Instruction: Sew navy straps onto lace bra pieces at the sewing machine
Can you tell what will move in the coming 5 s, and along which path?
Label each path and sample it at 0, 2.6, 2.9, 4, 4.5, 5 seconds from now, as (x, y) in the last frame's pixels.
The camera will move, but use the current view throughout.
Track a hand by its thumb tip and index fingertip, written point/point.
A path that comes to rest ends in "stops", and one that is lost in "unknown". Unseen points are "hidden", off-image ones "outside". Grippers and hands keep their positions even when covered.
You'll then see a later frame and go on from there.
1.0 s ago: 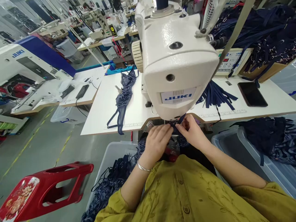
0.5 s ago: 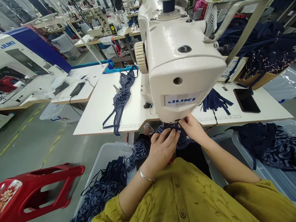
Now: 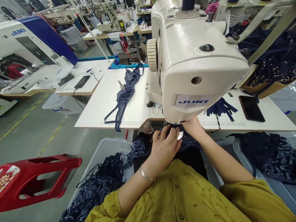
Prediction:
navy lace bra: (184, 141) (154, 144) (117, 181) hidden hidden hidden
navy lace bra: hidden (183, 141) (184, 145) (178, 150) (183, 135) (188, 137)
left hand: (179, 139)/(179, 129) (131, 153)/(131, 149) (140, 159)/(138, 157) (177, 154)/(179, 157) (174, 138)/(170, 125) (172, 143)/(180, 134)

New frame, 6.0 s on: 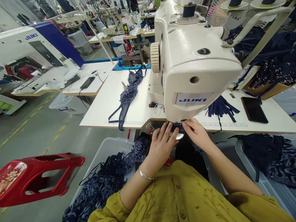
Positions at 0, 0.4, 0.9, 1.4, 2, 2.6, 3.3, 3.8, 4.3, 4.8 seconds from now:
navy lace bra: (186, 138) (185, 138) (184, 135) (191, 137) (191, 146) (189, 151) (188, 149) (185, 147) (186, 145) (186, 148)
left hand: (176, 141)/(178, 129) (176, 140)/(178, 129) (176, 140)/(176, 130) (176, 140)/(177, 130) (149, 134)/(152, 133) (176, 143)/(184, 134) (169, 139)/(178, 131) (168, 139)/(177, 130) (168, 139)/(180, 129) (173, 140)/(178, 135)
right hand: (184, 124)/(178, 123) (184, 124)/(178, 124) (184, 124)/(179, 123) (189, 130)/(192, 136) (203, 136)/(200, 136) (181, 126)/(183, 127) (184, 120)/(184, 123) (183, 119)/(184, 122) (214, 105)/(214, 106) (214, 105)/(217, 105)

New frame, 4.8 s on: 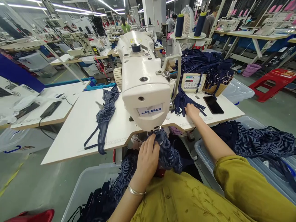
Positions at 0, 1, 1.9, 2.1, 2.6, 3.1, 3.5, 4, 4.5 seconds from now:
navy lace bra: (167, 153) (167, 150) (166, 152) (166, 150) (167, 149) (166, 149) (166, 149) (167, 146) (169, 145)
navy strap with metal slider: (191, 106) (174, 123) (165, 129) (167, 127) (167, 127) (167, 127) (166, 127) (166, 128) (182, 124)
left hand: (155, 149)/(159, 143) (159, 149)/(164, 144) (159, 151)/(165, 142) (158, 151)/(163, 142) (159, 151)/(164, 142) (158, 151)/(164, 143) (158, 151)/(164, 142) (161, 149)/(163, 138) (164, 145)/(161, 135)
right hand: (186, 108)/(188, 107) (174, 124)/(176, 124) (161, 130)/(165, 133) (162, 129)/(166, 130) (162, 130)/(163, 132) (161, 131)/(160, 130) (161, 131)/(161, 130) (159, 127)/(159, 128) (158, 126)/(155, 123)

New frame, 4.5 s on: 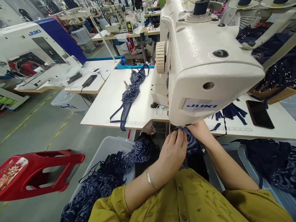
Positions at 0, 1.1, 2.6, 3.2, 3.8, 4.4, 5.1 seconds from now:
navy lace bra: (191, 144) (190, 143) (190, 143) (171, 145) (162, 155) (184, 155) (187, 157)
navy strap with metal slider: (216, 127) (210, 125) (208, 123) (210, 121) (226, 142) (186, 145) (188, 148)
left hand: (185, 142)/(185, 131) (187, 143)/(182, 131) (184, 143)/(181, 132) (138, 144)/(135, 145) (133, 141)/(132, 141) (181, 147)/(181, 146) (185, 155)/(187, 155)
right hand: (183, 120)/(180, 116) (181, 121)/(179, 120) (181, 118)/(177, 113) (181, 118)/(177, 116) (278, 118)/(270, 126) (188, 147)/(184, 146) (188, 145)/(186, 146)

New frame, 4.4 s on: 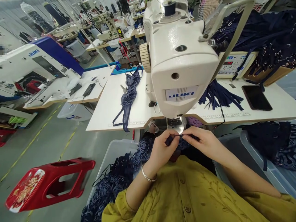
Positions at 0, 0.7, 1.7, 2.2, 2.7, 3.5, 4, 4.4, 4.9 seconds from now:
navy lace bra: (181, 145) (185, 146) (184, 147) (188, 150) (187, 149) (177, 137) (183, 134) (186, 134) (186, 133)
navy strap with metal slider: (182, 136) (184, 138) (193, 133) (201, 140) (202, 141) (184, 120) (183, 120) hidden hidden
left hand: (177, 137)/(178, 137) (182, 145)/(184, 144) (185, 140)/(182, 140) (183, 144)/(185, 144) (182, 145)/(185, 145) (171, 134)/(162, 126) (178, 138)/(182, 131) (180, 134)/(180, 124) (181, 132)/(180, 122)
right hand: (184, 137)/(181, 136) (185, 135)/(183, 137) (186, 142)/(185, 136) (188, 141)/(190, 143) (188, 141)/(189, 143) (178, 126)/(179, 119) (182, 119)/(181, 118) (179, 113)/(177, 113) (178, 111)/(176, 111)

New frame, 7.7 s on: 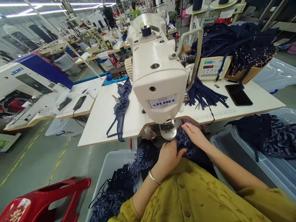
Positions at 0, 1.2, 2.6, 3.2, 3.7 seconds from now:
navy lace bra: (186, 143) (180, 144) (178, 137) (178, 136) (181, 138)
left hand: (182, 148)/(178, 148) (168, 140)/(175, 133) (167, 137)/(170, 127) (167, 136)/(169, 128) (180, 141)/(171, 127)
right hand: (182, 127)/(183, 133) (172, 125)/(173, 125) (172, 119)/(171, 120) (171, 119)/(172, 122) (173, 118)/(173, 118)

